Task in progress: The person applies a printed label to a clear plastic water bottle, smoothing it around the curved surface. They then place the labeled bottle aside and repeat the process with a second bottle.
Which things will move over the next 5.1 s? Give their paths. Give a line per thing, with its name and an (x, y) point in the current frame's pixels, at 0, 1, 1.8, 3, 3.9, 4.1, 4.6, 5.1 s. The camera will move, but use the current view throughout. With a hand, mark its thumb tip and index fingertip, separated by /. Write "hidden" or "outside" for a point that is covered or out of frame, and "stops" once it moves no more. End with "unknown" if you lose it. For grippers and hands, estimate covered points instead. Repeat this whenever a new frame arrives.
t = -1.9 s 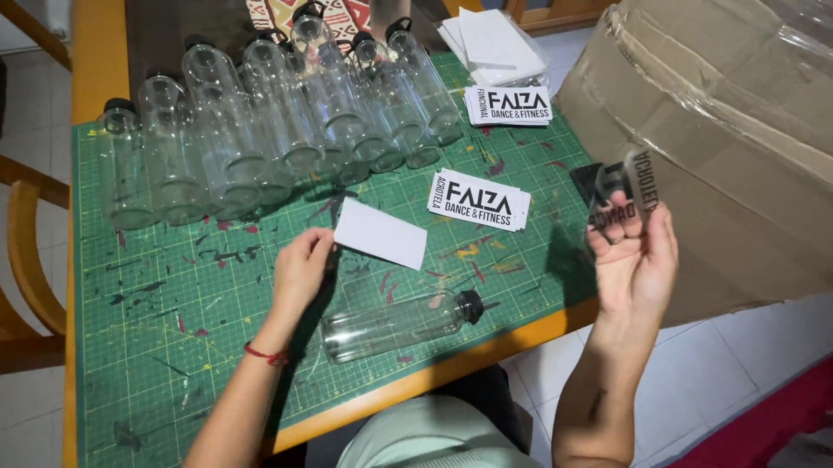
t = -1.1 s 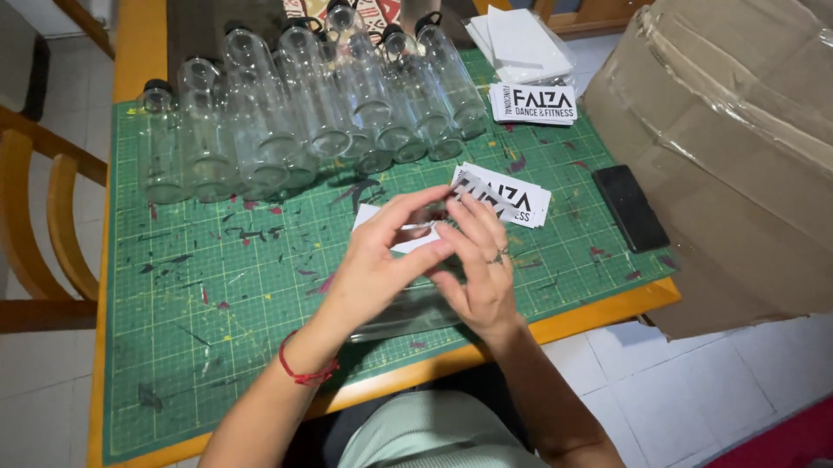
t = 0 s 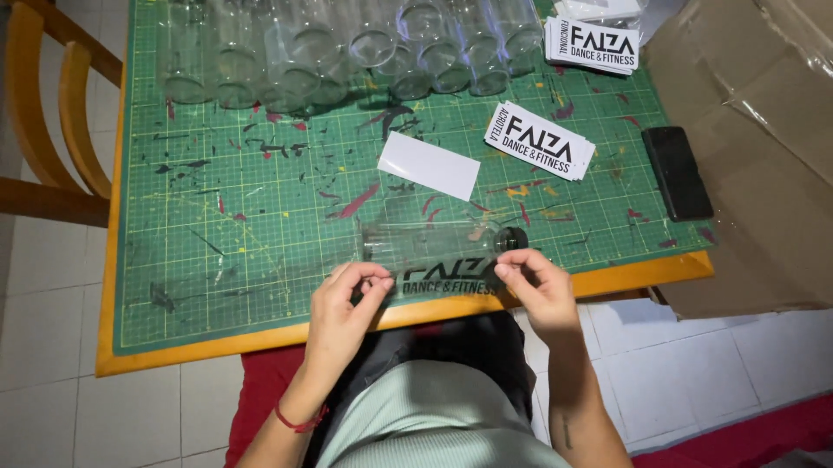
clear label with black lettering: (445, 277) (431, 256) (430, 247) (431, 230) stops
clear bottle with black cap: (440, 244) (438, 242) (436, 237) (438, 227) stops
left hand: (390, 283)/(387, 277) (379, 256)/(373, 261) (378, 250)/(372, 253) (381, 236)/(374, 239) stops
right hand: (501, 268)/(499, 263) (486, 246)/(489, 247) (482, 242)/(485, 240) (484, 218)/(488, 220) (482, 221)/(487, 221) stops

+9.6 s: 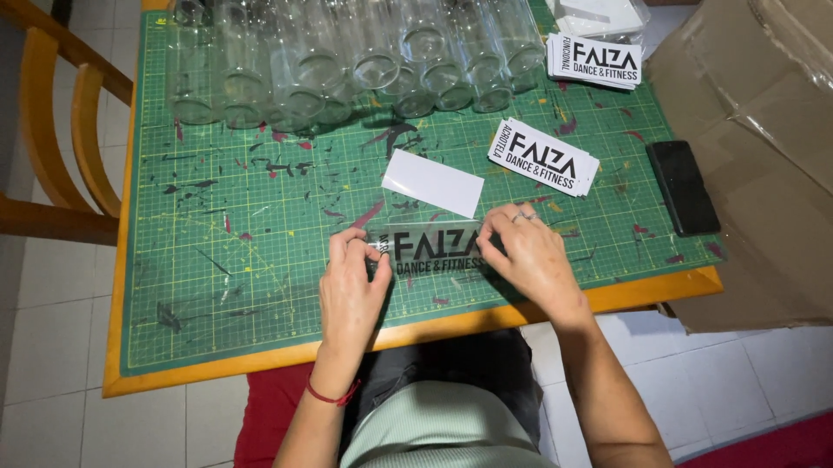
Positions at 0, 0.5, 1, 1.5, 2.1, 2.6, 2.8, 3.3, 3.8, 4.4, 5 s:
left hand: (385, 260)/(373, 265) (385, 260)/(371, 228) (359, 247)/(373, 225) (365, 259)/(376, 225) (378, 274)/(380, 223) (377, 274)/(378, 223) (377, 274)/(378, 222) (374, 275)/(378, 222) (376, 273)/(379, 222) (376, 274)/(372, 218) (377, 277)/(356, 205)
right hand: (480, 240)/(491, 242) (479, 241)/(490, 242) (481, 241)/(490, 240) (483, 244)/(490, 222) (381, 291)/(389, 246) (460, 279)/(495, 236) (430, 283)/(457, 237) (354, 297)/(375, 240) (403, 283)/(418, 235) (419, 283)/(448, 232) (338, 287)/(365, 223)

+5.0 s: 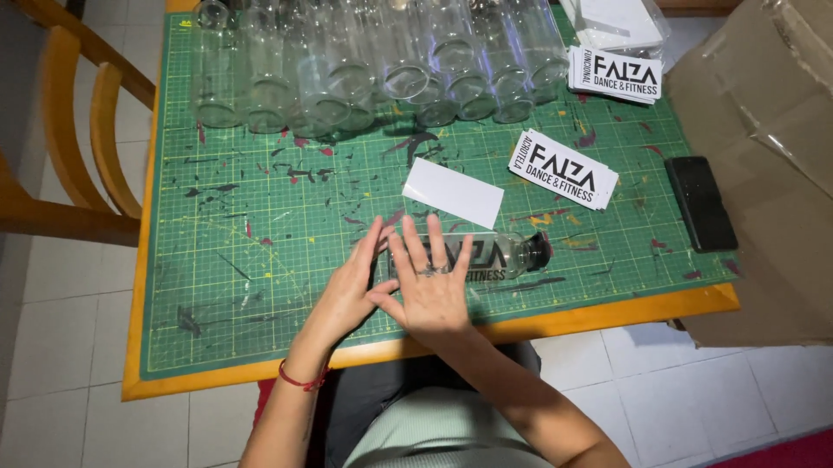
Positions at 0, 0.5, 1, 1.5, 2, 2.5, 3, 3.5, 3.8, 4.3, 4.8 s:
clear label with black lettering: (448, 257) (450, 260) (450, 261) (454, 255) (452, 256) (457, 249) (463, 246) (448, 244) (452, 247) (449, 248) (443, 251)
left hand: (400, 287)/(382, 214) (399, 284)/(382, 214) (396, 288)/(401, 228) (455, 235)/(463, 226) (451, 242)/(461, 230) (455, 245)/(459, 225) (451, 266)/(452, 222) (387, 295)/(387, 201) (430, 267)/(438, 223) (411, 274)/(412, 222) (412, 281)/(413, 225)
right hand: (362, 296)/(391, 233) (441, 277)/(470, 230) (488, 258)/(489, 228) (471, 236)/(474, 224) (457, 248)/(470, 224) (462, 267)/(470, 218) (486, 271)/(488, 224) (496, 282)/(492, 220) (463, 271)/(467, 214) (469, 273)/(467, 219) (433, 278)/(438, 215)

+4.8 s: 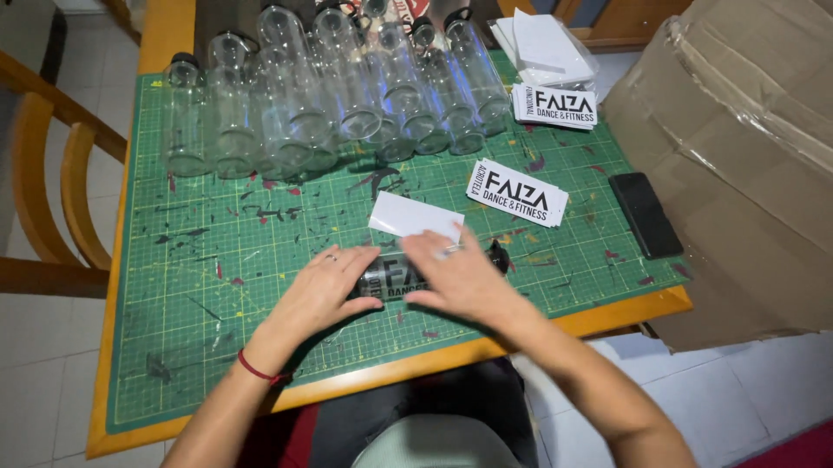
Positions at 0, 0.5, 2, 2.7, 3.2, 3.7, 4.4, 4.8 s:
clear label with black lettering: (409, 276) (411, 274) (432, 271) (445, 272) (433, 271) (500, 236) (425, 294) (433, 276)
clear bottle with black cap: (419, 273) (419, 271) (439, 269) (449, 268) (441, 268) (511, 224) (439, 276) (447, 257)
left hand: (382, 307)/(380, 253) (379, 307)/(376, 252) (408, 294)/(417, 250) (440, 290)/(451, 253) (385, 305)/(401, 258) (480, 294)/(459, 239) (404, 334)/(384, 300) (410, 308)/(391, 280)
right hand: (401, 302)/(402, 241) (424, 296)/(420, 243) (469, 292)/(470, 241) (469, 292)/(471, 240) (469, 286)/(471, 234) (499, 284)/(522, 245) (548, 138)/(566, 95) (546, 136)/(553, 100)

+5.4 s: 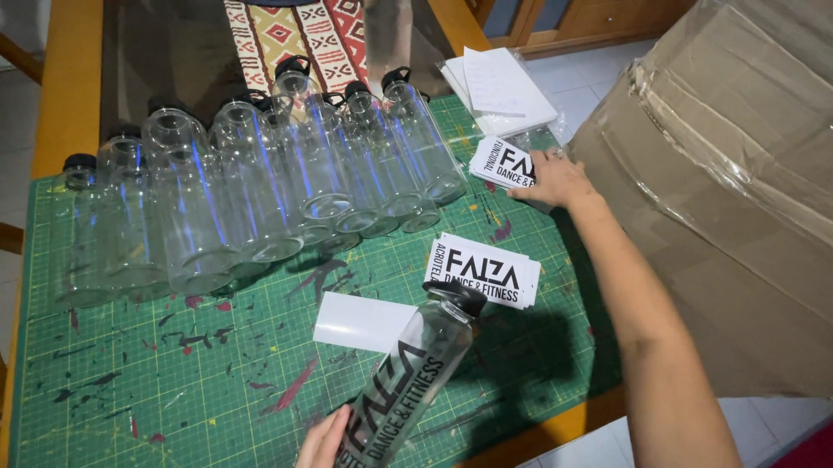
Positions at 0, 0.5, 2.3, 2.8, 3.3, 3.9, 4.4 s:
clear label with black lettering: (394, 398) (397, 378) (456, 136) hidden hidden (467, 164) (467, 164)
clear bottle with black cap: (407, 380) (409, 368) (453, 142) (454, 152) stops
stack of FUNCIONAL printed labels: (513, 166) (549, 172) (561, 198) stops
clear bottle with black cap: (426, 139) (426, 139) (426, 139) (426, 140) (483, 110) (408, 417) (401, 418)
right hand: (508, 193)/(530, 162) (532, 194)/(567, 148) (469, 142)/(490, 120) (409, 155)/(453, 125) (483, 164)/(515, 132) outside/(456, 463) (484, 290)/(486, 265)

